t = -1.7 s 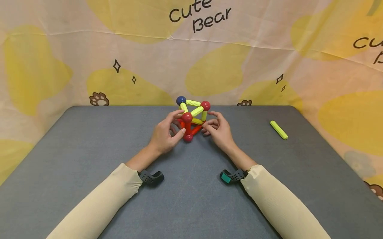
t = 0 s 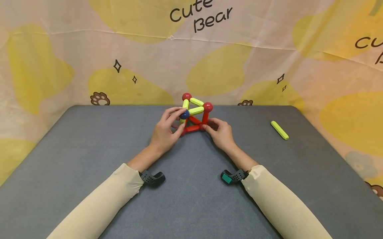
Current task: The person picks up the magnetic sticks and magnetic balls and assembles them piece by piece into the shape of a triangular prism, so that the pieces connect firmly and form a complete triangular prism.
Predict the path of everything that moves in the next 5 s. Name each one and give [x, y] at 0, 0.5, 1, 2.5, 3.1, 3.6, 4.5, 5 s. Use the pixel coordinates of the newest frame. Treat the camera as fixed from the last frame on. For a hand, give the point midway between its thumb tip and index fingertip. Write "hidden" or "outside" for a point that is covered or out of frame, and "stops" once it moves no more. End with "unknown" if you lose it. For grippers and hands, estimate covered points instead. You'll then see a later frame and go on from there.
lime-yellow magnetic stick: [280, 130] [280, 130] [280, 130] [231, 123] [206, 124] [191, 123] [191, 123] [193, 126]
right hand: [201, 123] [200, 124] [217, 118] [221, 120] [200, 120] [184, 119] [182, 118] unknown

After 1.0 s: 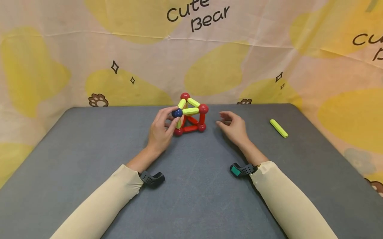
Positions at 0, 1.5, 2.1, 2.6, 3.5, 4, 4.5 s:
lime-yellow magnetic stick: [279, 128] [230, 123] [205, 124] [190, 123] [190, 123] [192, 126] [188, 125]
right hand: [216, 118] [220, 120] [198, 119] [182, 119] [180, 118] unknown

